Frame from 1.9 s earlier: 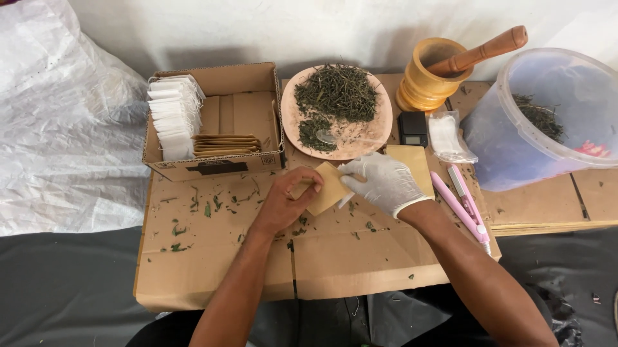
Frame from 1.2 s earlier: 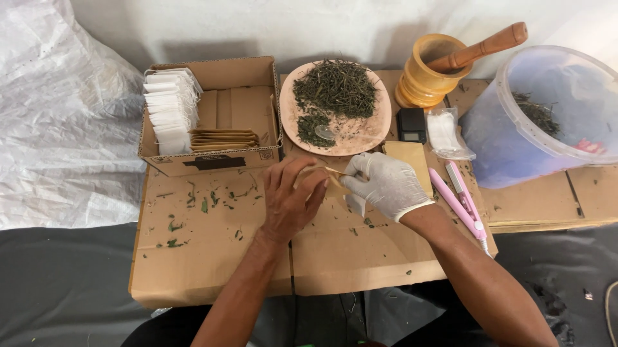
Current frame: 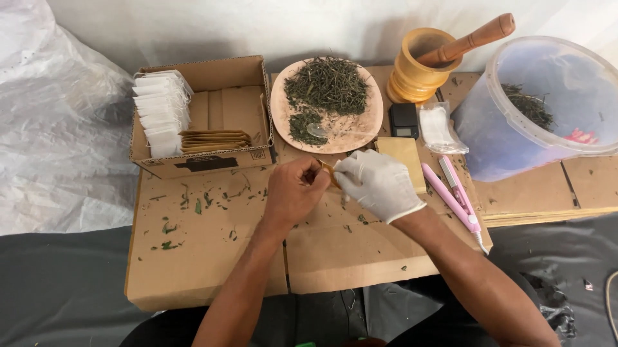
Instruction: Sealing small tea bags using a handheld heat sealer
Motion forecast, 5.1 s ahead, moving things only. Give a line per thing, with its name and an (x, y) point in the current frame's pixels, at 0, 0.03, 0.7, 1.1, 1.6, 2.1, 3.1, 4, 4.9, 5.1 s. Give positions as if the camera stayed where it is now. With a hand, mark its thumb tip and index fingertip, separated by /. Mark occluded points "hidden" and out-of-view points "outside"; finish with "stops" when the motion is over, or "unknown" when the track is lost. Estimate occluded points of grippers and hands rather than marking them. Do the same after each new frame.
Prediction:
brown paper sachet: (327, 173) (327, 173) (335, 172) (343, 182) (344, 192) (329, 185) (326, 181) (316, 177) (312, 172) (322, 163)
white tea bag: hidden hidden hidden (359, 206) (361, 189) (363, 168) (335, 166) (322, 168) hidden hidden
left hand: (323, 174)/(319, 184) (323, 173)/(320, 183) (334, 179)/(329, 190) (361, 207)/(355, 145) (364, 212)/(363, 156) (345, 203)/(331, 156) (352, 197)/(317, 151) (336, 184)/(311, 155) (333, 183)/(311, 161) (327, 187)/(277, 141)
right hand: (335, 173)/(339, 173) (335, 174)/(340, 173) (337, 185)/(342, 173) (344, 181)/(340, 168) (355, 178)/(350, 175) (373, 159)/(373, 147) (343, 162)/(333, 151) (325, 176)/(323, 168) (306, 183)/(309, 175) (330, 167)/(336, 158)

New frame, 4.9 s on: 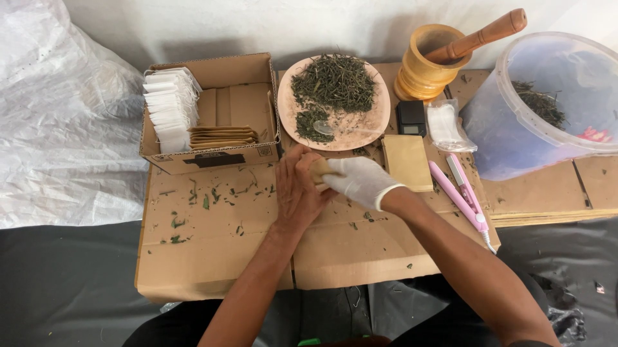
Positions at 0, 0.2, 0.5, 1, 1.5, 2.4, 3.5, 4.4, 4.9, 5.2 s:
brown paper sachet: (320, 170) (329, 161) (335, 167) (334, 171) (324, 160) (333, 198) (329, 178) (331, 181) (337, 193) (340, 196)
pink handheld heat sealer: (462, 195) (462, 195) (462, 195) (462, 195) (462, 195) (462, 195) (448, 181) (466, 166) (364, 176) (360, 176)
left hand: (340, 181)/(318, 158) (334, 184)/(285, 138) (306, 171)/(311, 162) (316, 171)/(318, 152) (305, 167)/(307, 153) (323, 174)/(326, 173) (315, 168)/(321, 164) (313, 169)/(318, 176) (324, 176)/(331, 175) (325, 177)/(332, 176)
right hand: (314, 180)/(316, 172) (338, 164)/(343, 156) (348, 171)/(347, 160) (344, 182)/(339, 174) (356, 162)/(357, 144) (345, 172)/(349, 176) (436, 164)/(453, 145) (469, 184)/(472, 156) (359, 197)/(366, 168) (357, 195)/(361, 171)

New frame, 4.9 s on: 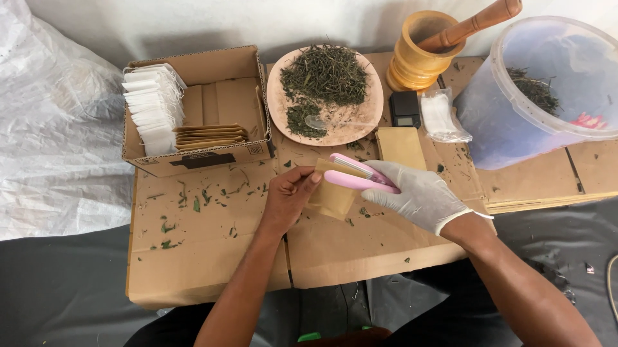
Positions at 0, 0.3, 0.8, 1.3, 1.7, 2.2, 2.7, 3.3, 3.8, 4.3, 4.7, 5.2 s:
pink handheld heat sealer: (360, 176) (356, 176) (356, 176) (350, 182) (347, 183) (341, 180) stops
left hand: (317, 174)/(325, 173) (319, 174)/(327, 174) (318, 175)/(326, 173) (332, 195)/(331, 164) (330, 187)/(332, 167) (324, 182)/(328, 166) stops
right hand: (355, 195)/(361, 164) (353, 193)/(356, 167) (355, 190)/(357, 171) (350, 196)/(353, 176) (348, 196)/(349, 176) (341, 193)/(343, 174) stops

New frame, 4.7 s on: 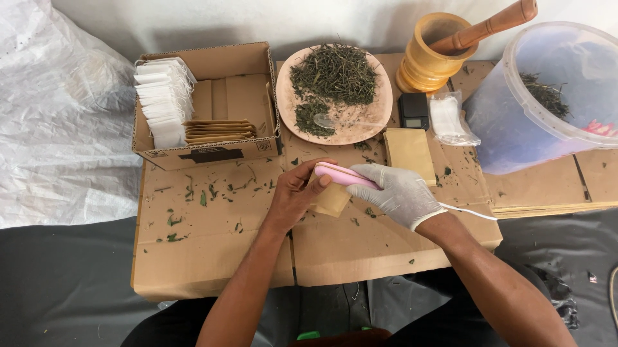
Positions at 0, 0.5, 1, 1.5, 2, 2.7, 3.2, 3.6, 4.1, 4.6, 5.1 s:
pink handheld heat sealer: (349, 176) (349, 176) (349, 176) (349, 170) (351, 166) (354, 163) stops
left hand: (330, 180)/(334, 162) (330, 180)/(333, 162) (329, 179)/(334, 161) (328, 172)/(328, 152) (322, 165)/(336, 161) stops
right hand: (345, 190)/(348, 169) (347, 190)/(348, 169) (344, 189)/(347, 169) (343, 184)/(349, 164) (346, 179)/(352, 157) (350, 177)/(355, 157) stops

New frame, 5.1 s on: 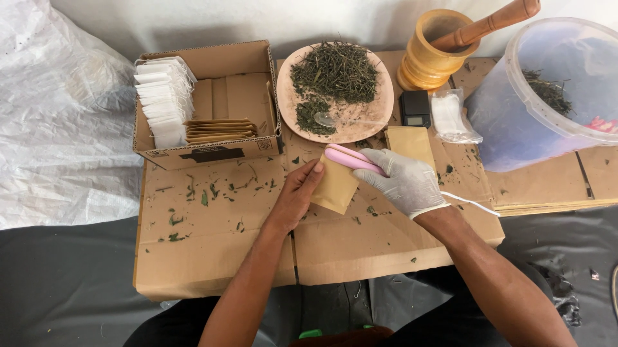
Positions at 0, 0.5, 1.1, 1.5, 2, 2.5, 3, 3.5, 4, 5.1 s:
brown paper sachet: (335, 186) (338, 187) (340, 187) (338, 176) (343, 173) (340, 173) (331, 166) (323, 160) (321, 167) (230, 96)
pink handheld heat sealer: (357, 161) (362, 163) (365, 165) (409, 146) (477, 156) (466, 168) (477, 186) stops
left hand: (323, 162)/(343, 166) (323, 164)/(343, 166) (323, 166)/(343, 166) (316, 161)/(337, 161) (316, 162)/(332, 166) (315, 161)/(332, 161) (307, 155)/(324, 147) (295, 160)/(314, 148) (340, 178)/(343, 166) (212, 88)/(214, 89)
right hand: (353, 174)/(359, 154) (354, 175)/(359, 154) (353, 176)/(357, 151) (398, 156)/(407, 132) (460, 167)/(472, 150) (451, 176)/(464, 169) (438, 159)/(445, 153) (345, 168)/(347, 160) (353, 170)/(358, 167) (369, 179)/(364, 167)

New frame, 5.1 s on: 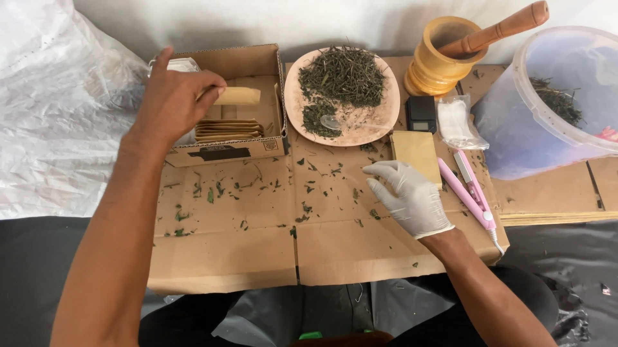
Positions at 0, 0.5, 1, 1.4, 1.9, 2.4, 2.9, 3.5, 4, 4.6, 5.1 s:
brown paper sachet: (235, 96) (242, 112) (244, 115) (234, 118) (234, 118) (234, 118) (234, 118) (234, 118) (234, 118) (234, 118) hidden
white tea bag: hidden hidden hidden hidden hidden hidden (179, 131) (184, 130) (177, 126) (174, 95) (302, 154)
left hand: (220, 89)/(222, 90) (222, 116)/(222, 113) (236, 89)/(224, 114) (258, 92)/(241, 117) (258, 108)/(245, 125) (254, 89)/(245, 107) (153, 110)/(154, 105) (181, 121)/(174, 120) (160, 114)/(158, 113) (146, 84)/(161, 62) (289, 145)/(301, 126)
right hand: (371, 181)/(366, 170) (355, 186)/(346, 178) (351, 184)/(342, 179) (350, 184)/(342, 179) (349, 184)/(342, 180) (349, 184)/(342, 179) (349, 183)/(342, 177) (350, 185)/(341, 179) (349, 183)/(342, 178) (349, 185)/(342, 179) (359, 179)/(359, 142)

